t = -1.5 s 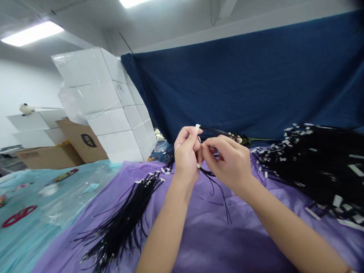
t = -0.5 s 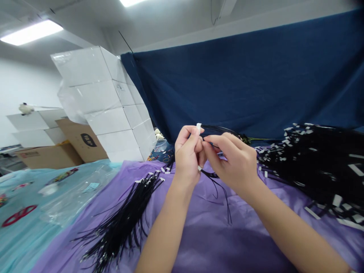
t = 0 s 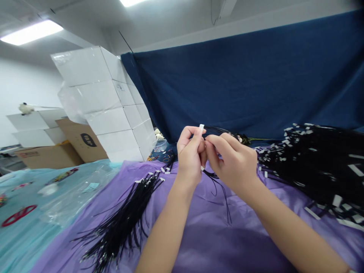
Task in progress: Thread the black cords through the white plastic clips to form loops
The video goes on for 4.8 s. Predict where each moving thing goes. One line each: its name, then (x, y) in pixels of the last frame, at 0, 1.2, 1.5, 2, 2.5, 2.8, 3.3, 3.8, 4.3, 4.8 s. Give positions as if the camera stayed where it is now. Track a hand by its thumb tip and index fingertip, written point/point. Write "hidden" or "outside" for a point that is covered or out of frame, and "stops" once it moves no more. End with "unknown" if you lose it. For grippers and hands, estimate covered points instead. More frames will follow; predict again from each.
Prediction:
black cord bundle with white clips: (215, 130) (221, 131) (222, 131) (221, 131) (220, 130) (220, 130) (219, 130) (220, 130) (225, 132) (225, 127)
left hand: (201, 126)/(204, 134) (206, 126)/(210, 134) (207, 127)/(210, 135) (207, 128)/(210, 134) (205, 128)/(209, 133) (204, 127)/(209, 133) (203, 127)/(207, 132) (203, 128)/(206, 131) (207, 130)/(209, 134) (203, 125)/(207, 130)

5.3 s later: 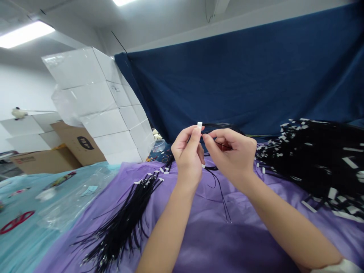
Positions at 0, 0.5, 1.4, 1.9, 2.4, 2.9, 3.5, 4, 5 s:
black cord bundle with white clips: (216, 126) (217, 127) (206, 132) (204, 135) (193, 138) (197, 138) (197, 140) (196, 138) (201, 134)
left hand: (198, 126)/(202, 130) (200, 126)/(205, 131) (196, 127)/(200, 130) (191, 128)/(195, 130) (168, 136)/(170, 137) (170, 135)/(172, 136) (168, 132)/(171, 134) (164, 130)/(166, 132) (186, 125)/(189, 128)
right hand: (208, 137)/(207, 140) (210, 137)/(209, 140) (208, 134)/(209, 137) (211, 134)/(211, 132) (195, 160)/(196, 159) (195, 156)/(193, 159) (201, 146)/(203, 146) (232, 118)/(231, 113) (203, 139)/(207, 134)

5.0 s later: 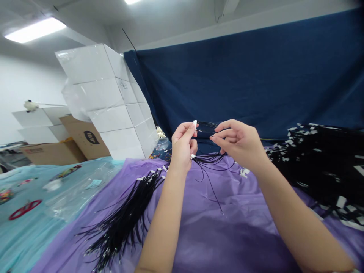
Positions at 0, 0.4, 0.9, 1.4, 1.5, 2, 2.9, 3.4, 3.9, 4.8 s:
black cord bundle with white clips: (210, 133) (211, 133) (212, 132) (212, 133) (212, 133) (213, 130) (209, 132) (195, 127) (174, 124) (163, 120)
left hand: (196, 123)/(198, 127) (197, 124)/(200, 127) (199, 124)/(202, 127) (202, 125)/(204, 130) (202, 125)/(204, 129) (203, 126)/(205, 131) (200, 125)/(201, 129) (169, 129)/(173, 128) (162, 131)/(163, 130) (157, 132)/(157, 129)
right hand: (212, 138)/(216, 133) (212, 141)/(215, 134) (213, 139)/(219, 138) (214, 140)/(221, 142) (214, 139)/(220, 140) (213, 138)/(211, 138) (213, 137)/(214, 136) (202, 152)/(203, 149) (206, 170)/(198, 171) (212, 168)/(205, 161)

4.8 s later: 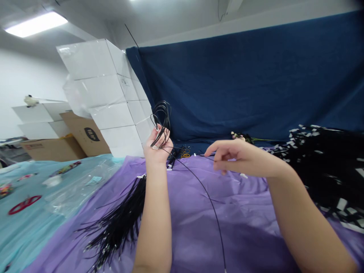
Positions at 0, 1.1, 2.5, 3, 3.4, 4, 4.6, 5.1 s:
black cord bundle with white clips: (165, 118) (216, 134) (215, 135) (215, 133) (215, 130) (218, 129) stops
left hand: (158, 129)/(159, 126) (179, 124)/(182, 127) (197, 121)/(200, 126) (201, 122)/(204, 127) (206, 123)/(209, 128) (207, 124)/(209, 129) (209, 125)/(212, 131) (209, 125)/(212, 131)
right hand: (214, 167)/(207, 159) (252, 115)/(242, 109) (219, 149)/(228, 148) (222, 142)/(226, 141) (220, 137)/(220, 134) (218, 140)/(220, 142) (223, 142)/(224, 144) (223, 141)/(225, 147)

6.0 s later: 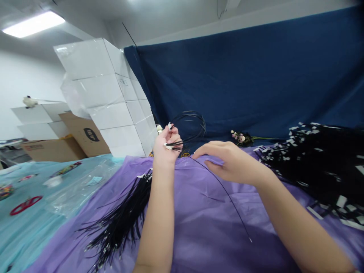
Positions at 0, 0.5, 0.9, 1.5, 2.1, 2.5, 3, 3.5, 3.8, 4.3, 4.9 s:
black cord bundle with white clips: (200, 127) (196, 129) (196, 132) (200, 132) (203, 132) (223, 141) (227, 144) (215, 125) (217, 128) stops
left hand: (169, 127)/(171, 127) (169, 130)/(169, 130) (168, 130)/(170, 130) (168, 128)/(171, 129) (171, 125)/(173, 127) (193, 126)/(193, 130) (199, 128)/(197, 130) (194, 124)/(191, 120) (196, 126)/(193, 121) (197, 126)/(194, 121) (197, 126)/(196, 122)
right hand: (210, 161)/(195, 161) (208, 163)/(187, 163) (206, 151)/(203, 128) (199, 162)/(188, 151) (248, 112)/(251, 107) (260, 107)/(256, 110) (248, 117)/(245, 117) (212, 149)/(215, 144) (213, 143)/(217, 143) stops

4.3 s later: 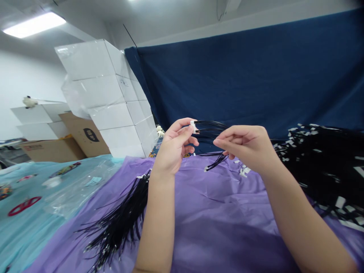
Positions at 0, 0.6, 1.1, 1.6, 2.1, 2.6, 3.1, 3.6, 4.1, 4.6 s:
black cord bundle with white clips: (217, 129) (217, 129) (216, 129) (217, 129) (217, 130) (217, 132) (218, 132) (217, 134) (197, 133) (176, 150)
left hand: (197, 126)/(194, 122) (197, 126)/(196, 122) (199, 126)/(197, 122) (200, 126)/(198, 123) (202, 126)/(201, 124) (204, 127)/(203, 128) (209, 128)/(207, 131) (199, 126)/(198, 127) (167, 124)/(165, 125) (149, 126)/(151, 128)
right hand: (214, 142)/(218, 144) (214, 143)/(218, 145) (215, 142)/(218, 145) (215, 141)/(219, 144) (215, 140)/(218, 145) (210, 141)/(210, 141) (212, 142)/(212, 147) (211, 140)/(211, 122) (202, 143)/(196, 147) (186, 151)/(186, 174)

